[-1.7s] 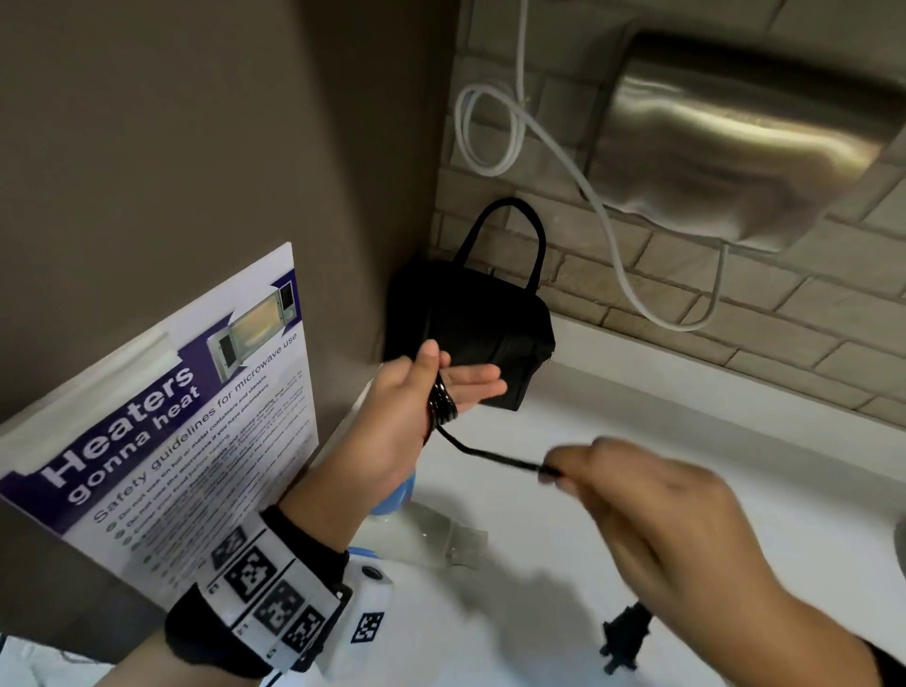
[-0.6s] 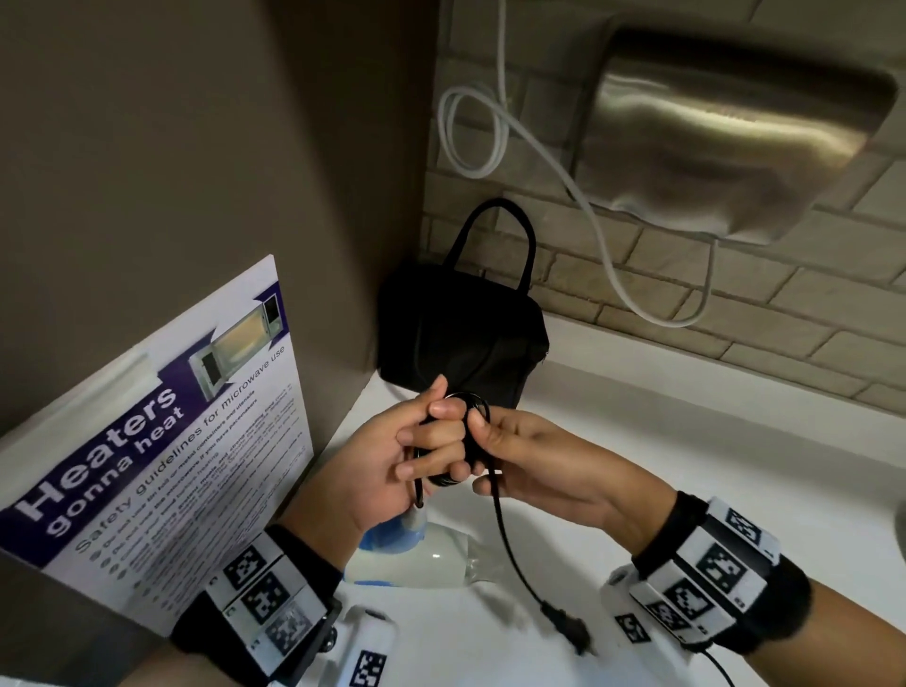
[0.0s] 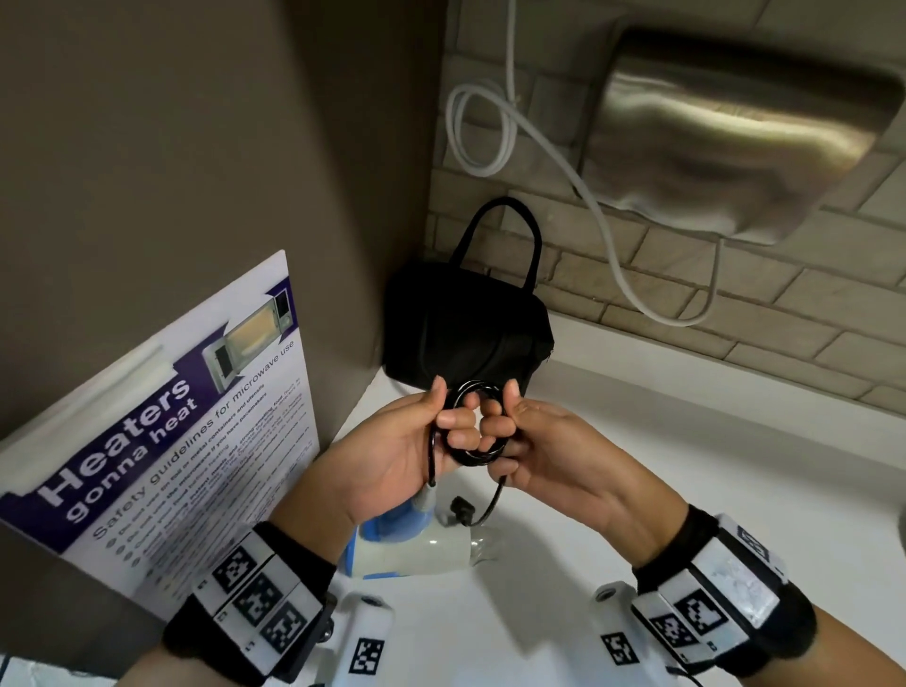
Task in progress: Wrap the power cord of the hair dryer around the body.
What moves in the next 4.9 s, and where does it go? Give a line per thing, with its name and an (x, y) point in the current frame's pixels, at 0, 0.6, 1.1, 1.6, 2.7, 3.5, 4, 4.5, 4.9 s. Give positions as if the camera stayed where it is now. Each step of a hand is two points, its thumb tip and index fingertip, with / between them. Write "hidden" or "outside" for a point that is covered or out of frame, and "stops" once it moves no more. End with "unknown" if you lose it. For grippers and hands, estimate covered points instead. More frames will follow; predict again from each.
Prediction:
white and blue hair dryer: (411, 544) (422, 545) (429, 541) (436, 547) (427, 552) stops
black power cord with plug: (474, 424) (492, 419) (489, 415) (499, 433) (488, 423) (492, 422) stops
left hand: (449, 378)/(475, 404) (469, 385)/(486, 415) (464, 392)/(476, 432) (474, 399)/(477, 441) (459, 397)/(465, 428) (472, 396)/(469, 428) (470, 398)/(469, 427) (469, 398)/(466, 428) (470, 401)/(478, 434)
right hand: (501, 381)/(482, 410) (520, 373)/(515, 404) (514, 384)/(509, 409) (519, 378)/(498, 381) (543, 401)/(526, 431) (566, 419)/(550, 425) (538, 403)/(521, 393) (598, 443)/(581, 441) (526, 410)/(519, 394)

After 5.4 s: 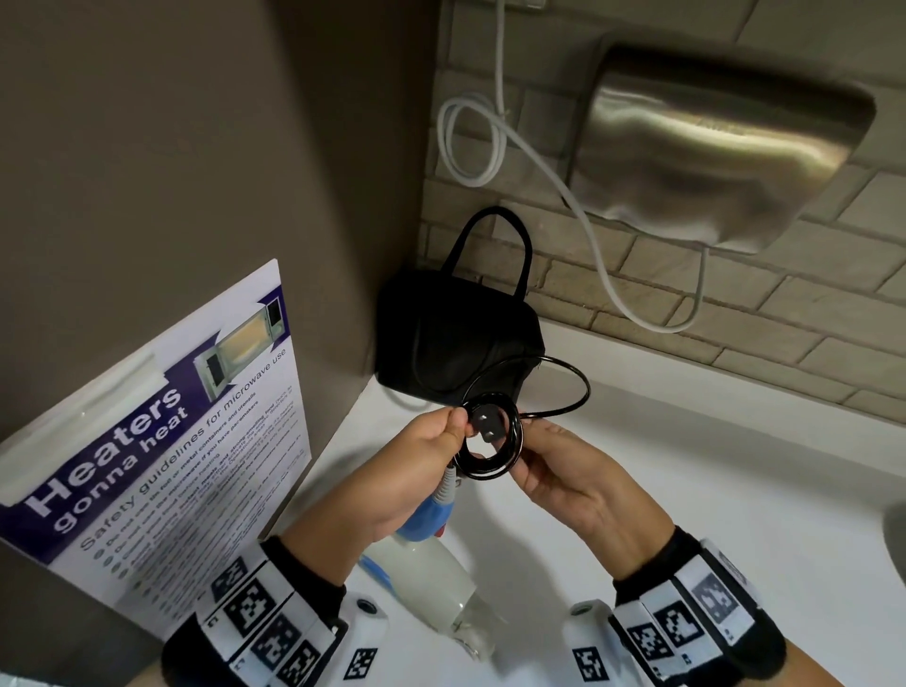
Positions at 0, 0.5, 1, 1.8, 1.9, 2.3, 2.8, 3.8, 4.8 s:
white and blue hair dryer: (425, 569) (429, 564) (408, 552) (428, 565) (429, 566) (422, 571) (428, 577) (432, 573) (435, 567)
black power cord with plug: (488, 435) (496, 426) (457, 409) (485, 431) (488, 434) (477, 428) (484, 430) (493, 436) (494, 424)
left hand: (465, 404)/(489, 426) (456, 395)/(481, 417) (427, 388)/(438, 420) (455, 407)/(461, 438) (460, 407)/(464, 439) (448, 409)/(446, 430) (455, 414)/(449, 427) (466, 406)/(478, 436) (459, 399)/(481, 412)
right hand: (499, 425)/(496, 415) (478, 444)/(469, 406) (624, 436)/(599, 437) (532, 517)/(537, 506) (518, 494)/(510, 479) (527, 470)/(522, 471) (564, 432)/(548, 432) (510, 440)/(503, 418) (476, 414)/(485, 417)

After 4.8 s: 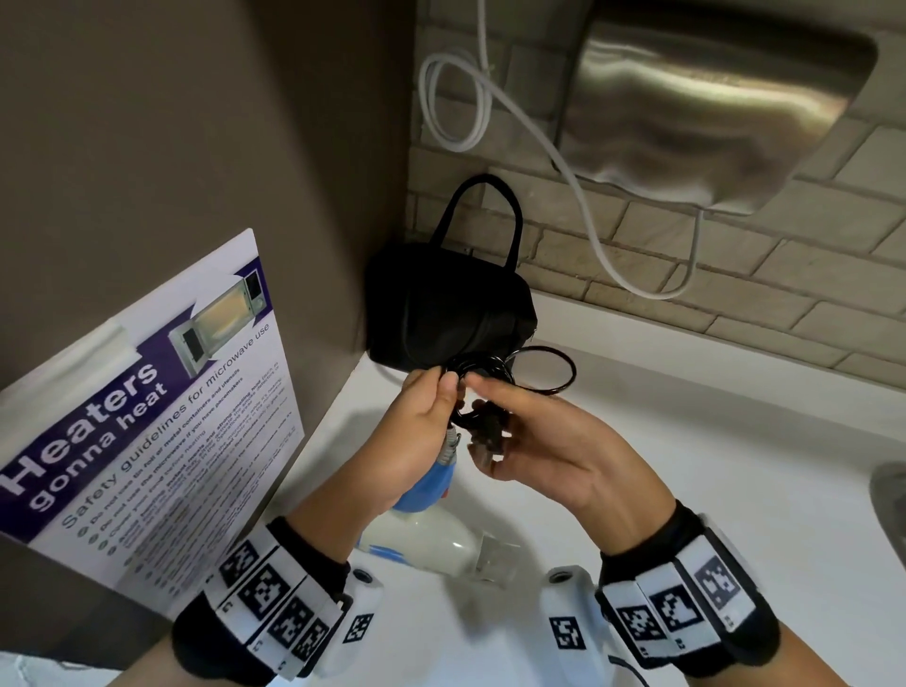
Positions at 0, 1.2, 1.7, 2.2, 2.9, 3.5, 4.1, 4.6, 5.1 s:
black power cord with plug: (484, 394) (450, 385) (455, 391) (467, 403) stops
left hand: (448, 370)/(471, 383) (425, 357)/(454, 379) (437, 358)/(455, 382) (449, 364)/(463, 387) (455, 366)/(470, 385) (443, 362)/(454, 394) (449, 366)/(474, 389) (443, 363)/(472, 374) (445, 370)/(473, 388)
right hand: (465, 384)/(473, 386) (472, 492)/(438, 500) (530, 519)/(510, 544) (532, 438)/(517, 433) (514, 446)/(505, 435) (498, 460)/(481, 438) (476, 445)/(468, 445) (516, 375)/(502, 366) (464, 414)/(456, 391)

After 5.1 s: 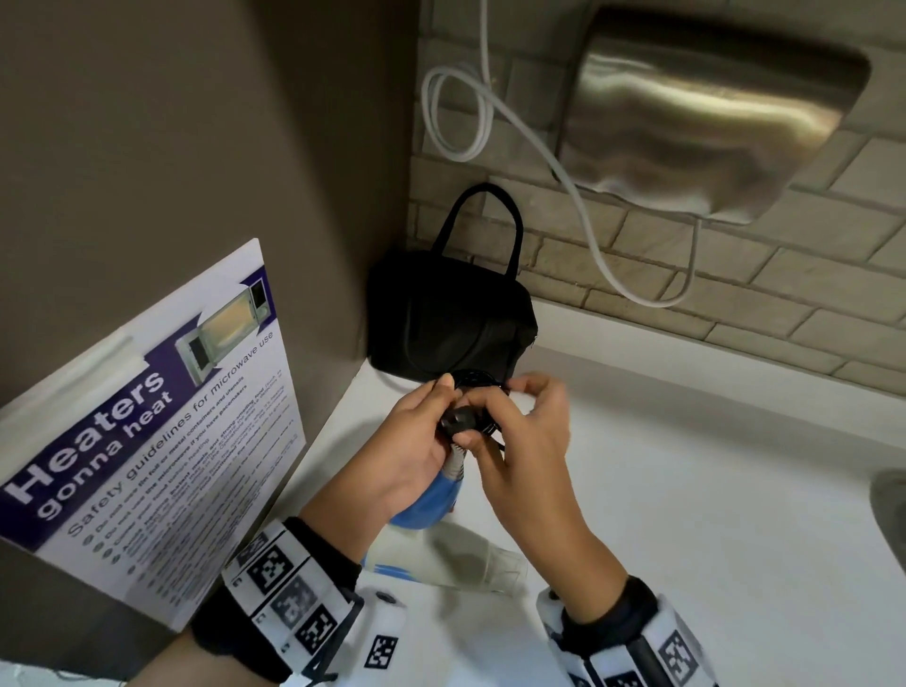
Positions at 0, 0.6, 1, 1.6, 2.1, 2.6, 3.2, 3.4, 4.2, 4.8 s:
white and blue hair dryer: (436, 550) (417, 557) (428, 555) (431, 561) (434, 558) (435, 558) (438, 565) (439, 569) (434, 570) (442, 576)
black power cord with plug: (473, 408) (457, 402) (441, 395) (462, 402) (460, 402) (477, 415) (476, 419) (480, 424) (504, 405) (515, 425)
left hand: (447, 377)/(475, 395) (438, 368)/(459, 393) (444, 348)/(452, 365) (462, 349)/(463, 386) (454, 346)/(466, 379) (468, 360)/(481, 383) (461, 358)/(474, 370) (466, 363)/(477, 374) (519, 408)/(521, 362) (512, 407)/(527, 390)
right hand: (467, 422)/(459, 398) (463, 582)/(437, 591) (496, 554)/(493, 554) (501, 512)/(472, 483) (495, 435)/(488, 407) (494, 451)/(479, 416) (484, 451)/(481, 416) (480, 446)/(476, 409) (505, 397)/(516, 372) (542, 346)/(551, 337)

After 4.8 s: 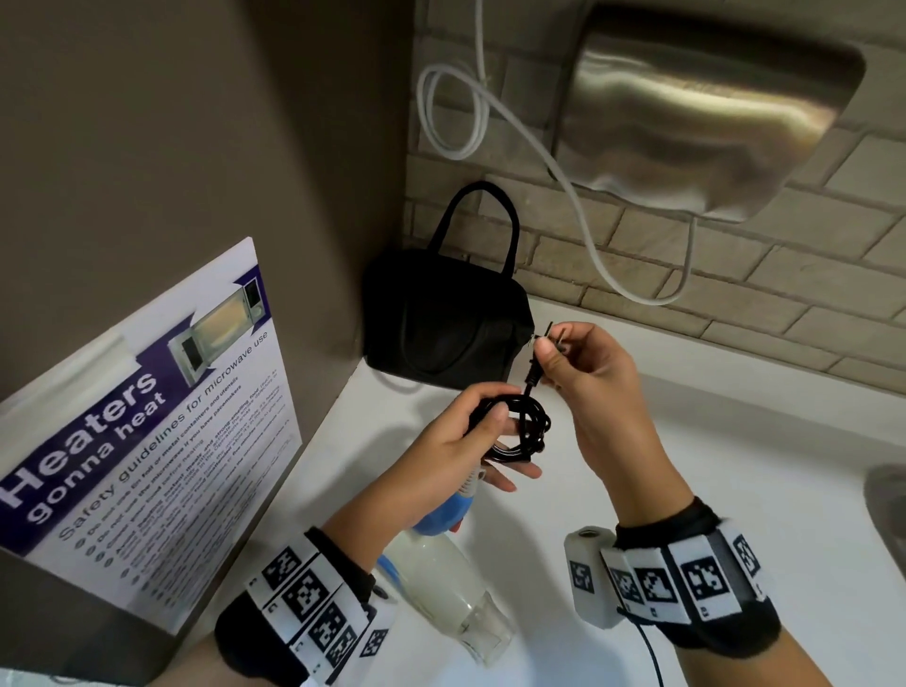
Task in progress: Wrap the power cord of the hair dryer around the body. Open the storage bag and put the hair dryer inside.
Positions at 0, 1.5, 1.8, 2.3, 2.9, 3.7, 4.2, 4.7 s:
white and blue hair dryer: (439, 578) (454, 554) (443, 556) (494, 611) (516, 608) (488, 605) stops
black power cord with plug: (512, 425) (518, 409) (535, 401) (563, 487) (538, 462) stops
black storage bag with handles: (447, 317) (447, 317) (447, 317) (447, 317) (447, 317) (450, 320) (447, 339) (419, 458)
left hand: (509, 407)/(524, 390) (497, 392)/(506, 371) (469, 511)/(465, 488) (502, 548)/(476, 534) (507, 544)/(480, 530) (419, 317)/(424, 279) (407, 336)/(414, 325) (410, 461)/(393, 460)
right hand: (539, 346)/(548, 337) (510, 422)/(510, 385) (535, 410)/(533, 384) (541, 482)/(550, 504) (551, 518)/(547, 519) (484, 545)/(467, 531) (473, 459)/(463, 437) (498, 372)/(482, 394)

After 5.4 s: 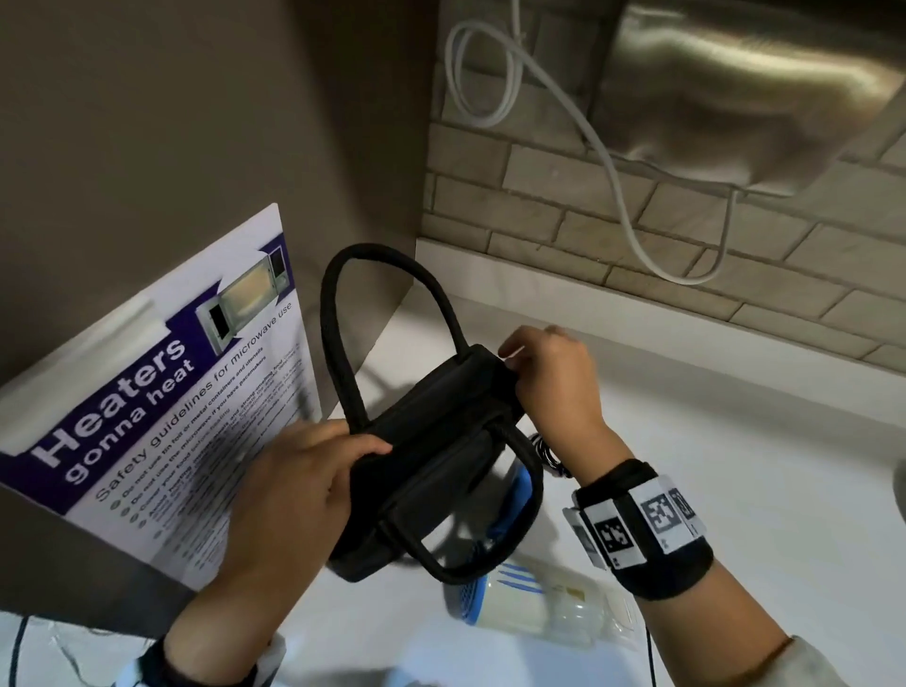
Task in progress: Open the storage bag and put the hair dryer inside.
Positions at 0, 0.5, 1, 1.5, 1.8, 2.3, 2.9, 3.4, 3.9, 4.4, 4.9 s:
white and blue hair dryer: (524, 589) (524, 589) (524, 589) (524, 589) (524, 589) (524, 589) (524, 589) (524, 589) (563, 602) (570, 566) (565, 488)
black power cord with plug: (549, 456) (549, 456) (549, 456) (549, 456) (549, 456) (549, 456) (549, 456) (549, 456) (567, 456) (622, 472) hidden
black storage bag with handles: (428, 456) (414, 451) (404, 465) (407, 471) (410, 472) (424, 447) (406, 434) (435, 460) stops
left hand: (337, 475)/(382, 454) (357, 426)/(327, 429) (363, 425)/(353, 430) (358, 420)/(347, 456) (351, 404)/(340, 440) (350, 402)/(341, 435) (330, 399)/(329, 413) (434, 467)/(441, 444) (534, 642)/(553, 552) (572, 612)/(567, 501) (545, 495)/(566, 399)
right hand: (528, 368)/(499, 354) (481, 365)/(459, 339) (483, 394)/(483, 402) (427, 403)/(423, 408) (411, 417)/(403, 419) (378, 462)/(369, 461) (371, 531)/(362, 572) (570, 475)/(549, 461) (569, 488)/(550, 436) (585, 452)/(575, 428) (544, 499)/(518, 433)

